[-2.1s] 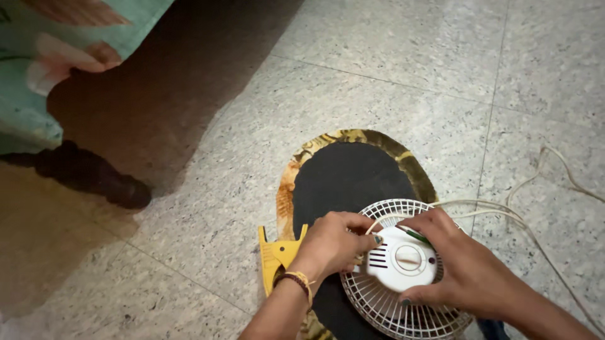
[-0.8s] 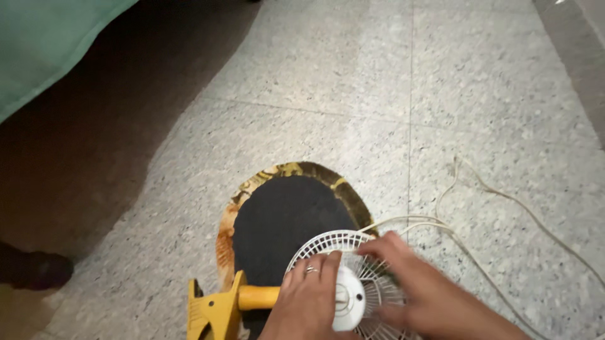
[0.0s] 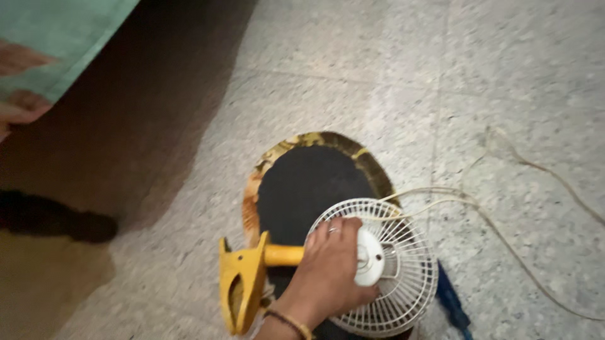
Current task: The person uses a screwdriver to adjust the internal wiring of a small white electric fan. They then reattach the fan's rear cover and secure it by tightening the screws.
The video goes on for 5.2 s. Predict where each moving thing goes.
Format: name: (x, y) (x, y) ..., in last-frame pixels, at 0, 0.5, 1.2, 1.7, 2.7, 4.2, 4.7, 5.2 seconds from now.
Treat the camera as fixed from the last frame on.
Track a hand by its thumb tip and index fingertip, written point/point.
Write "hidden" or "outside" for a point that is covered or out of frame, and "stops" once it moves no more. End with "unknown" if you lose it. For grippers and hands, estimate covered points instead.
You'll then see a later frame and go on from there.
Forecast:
small white fan with yellow clip: (364, 268) (360, 286) (357, 292) (364, 286) (359, 288) (357, 293) (362, 291) (364, 290)
round white fan rear cover with knob: (360, 258) (355, 277) (350, 278) (344, 284) (347, 286) (350, 291) (355, 288) (357, 286)
small green screwdriver: hidden hidden (408, 263) (391, 263) (387, 259) (389, 252) (389, 248) (393, 248)
left hand: (370, 296)/(354, 224) (367, 312)/(351, 241) (358, 319)/(363, 251) (351, 319)/(355, 252) (345, 273)/(355, 251) (346, 264)/(343, 253) (343, 263)/(335, 260) (348, 262)/(341, 252)
right hand: (452, 256)/(451, 233) (442, 262)/(436, 237) (391, 276)/(381, 265) (385, 279)/(373, 264) (367, 269)/(378, 274) (375, 272)/(372, 265) (375, 266)/(376, 258) (375, 264)/(382, 264)

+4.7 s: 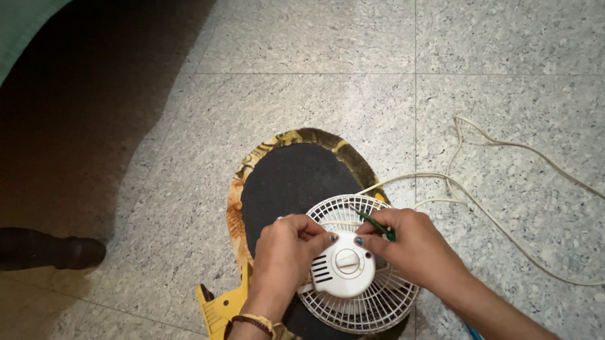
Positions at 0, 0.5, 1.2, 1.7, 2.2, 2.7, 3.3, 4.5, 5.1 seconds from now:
round white fan rear cover with knob: (343, 265) (345, 264) (335, 271) (334, 269) (328, 264) (329, 251) (317, 220) (309, 215) (309, 215)
small green screwdriver: (375, 224) (380, 224) (400, 218) (387, 234) (385, 233) (366, 226) (349, 203) (355, 221) (346, 225)
left hand: (330, 243)/(322, 240) (334, 241)/(327, 232) (335, 261)/(327, 237) (348, 302)/(323, 229) (342, 301)/(317, 228) (348, 269)/(309, 238) (303, 235)/(306, 226) (296, 213)/(299, 212) (299, 210)/(297, 212)
right hand: (362, 243)/(363, 234) (362, 241)/(370, 240) (387, 236)/(374, 232) (382, 254)/(367, 236) (380, 254)/(367, 235) (356, 271)/(337, 218) (331, 224)/(337, 215) (341, 233)/(335, 227) (331, 233)/(326, 218)

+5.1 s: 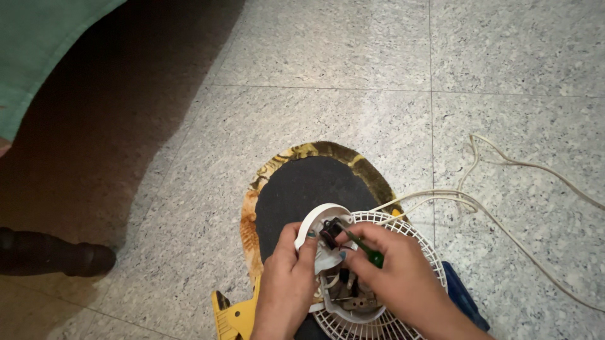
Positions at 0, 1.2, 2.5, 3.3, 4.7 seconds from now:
small green screwdriver: (362, 246) (366, 257) (370, 257) (411, 287) (375, 303)
left hand: (314, 230)/(312, 230) (303, 239)/(303, 237) (316, 252)/(311, 229) (317, 244)/(309, 226) (316, 243)/(313, 228)
right hand: (347, 254)/(341, 238) (371, 263)/(368, 254) (371, 258)/(376, 262) (414, 309)/(405, 300) (375, 312)/(383, 292)

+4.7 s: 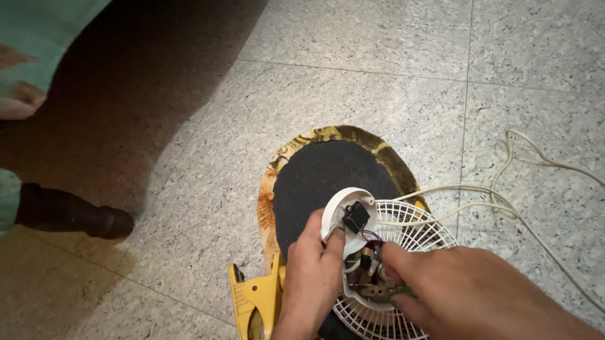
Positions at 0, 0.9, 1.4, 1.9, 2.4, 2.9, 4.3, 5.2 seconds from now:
small white fan with yellow clip: (386, 278) (394, 275) stops
round white fan rear cover with knob: (350, 219) (380, 221) (381, 219) (378, 219) (376, 217) stops
small green screwdriver: (399, 291) (456, 281) (470, 303) (444, 309) (435, 307) (426, 304) (498, 268) (451, 291)
left hand: (341, 225)/(337, 210) (365, 237)/(363, 211) (368, 238)/(365, 211) (364, 237)/(362, 213) (360, 235)/(358, 214) stops
right hand: (399, 300)/(408, 281) (453, 282)/(453, 270) (484, 302)/(478, 287) (457, 318)/(453, 313) (428, 313)/(424, 295) (446, 321)/(450, 297) (508, 281)/(510, 268) (469, 300)/(453, 269)

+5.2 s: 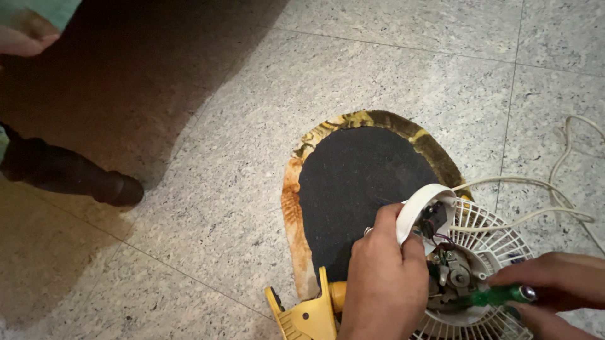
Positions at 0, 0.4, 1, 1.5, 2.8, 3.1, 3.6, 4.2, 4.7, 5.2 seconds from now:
small white fan with yellow clip: (452, 280) (451, 283) (452, 284) (450, 281) (436, 225) (434, 232) (431, 225) (437, 231) (436, 229) (431, 228)
round white fan rear cover with knob: (426, 216) (427, 217) (427, 217) (428, 213) (409, 160) (409, 166) (402, 160) (410, 162) (402, 163) (398, 166)
small green screwdriver: (492, 297) (482, 302) (482, 303) (460, 304) hidden hidden hidden hidden hidden hidden
left hand: (410, 233)/(404, 209) (410, 237)/(403, 213) (410, 238)/(402, 213) (413, 235)/(405, 210) (399, 180)/(392, 167) (398, 184)/(393, 178) (395, 181)/(391, 176) (401, 184)/(393, 183) (400, 184)/(390, 184) (403, 186)/(387, 184)
right hand: (513, 308)/(496, 273) (506, 316)/(491, 283) (496, 321)/(477, 288) (491, 332)/(465, 300) (450, 221)/(435, 205) (455, 236)/(446, 224) (462, 246)/(429, 214) (466, 254)/(443, 235) (464, 261)/(445, 237) (449, 257)/(468, 248)

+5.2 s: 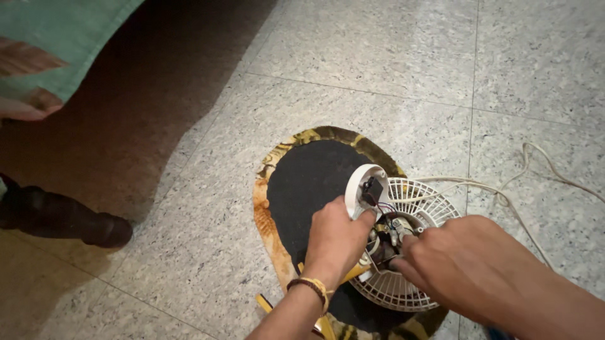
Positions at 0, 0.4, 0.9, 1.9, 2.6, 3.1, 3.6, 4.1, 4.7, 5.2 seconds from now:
small white fan with yellow clip: (395, 246) (399, 246) (406, 241) (404, 234) (411, 238) stops
small green screwdriver: hidden (419, 231) (451, 195) (451, 213) (447, 216) (423, 220) (432, 222) (425, 225) (424, 222) (418, 244)
left hand: (370, 209)/(359, 208) (368, 210)/(359, 207) (367, 209)/(355, 205) (365, 215)/(360, 208) (368, 216)/(365, 211) (370, 219)/(365, 211) (369, 218)/(367, 205) (368, 222)/(368, 212) (370, 215)/(367, 208) (370, 217)/(367, 210)
right hand: (410, 271)/(426, 263) (426, 247)/(429, 239) (455, 207)/(450, 204) (458, 217)/(456, 211) (449, 219)/(443, 207) (426, 229)/(421, 220) (435, 228)/(431, 219) (431, 231)/(429, 225) (425, 219)/(426, 214) (429, 244)/(428, 240)

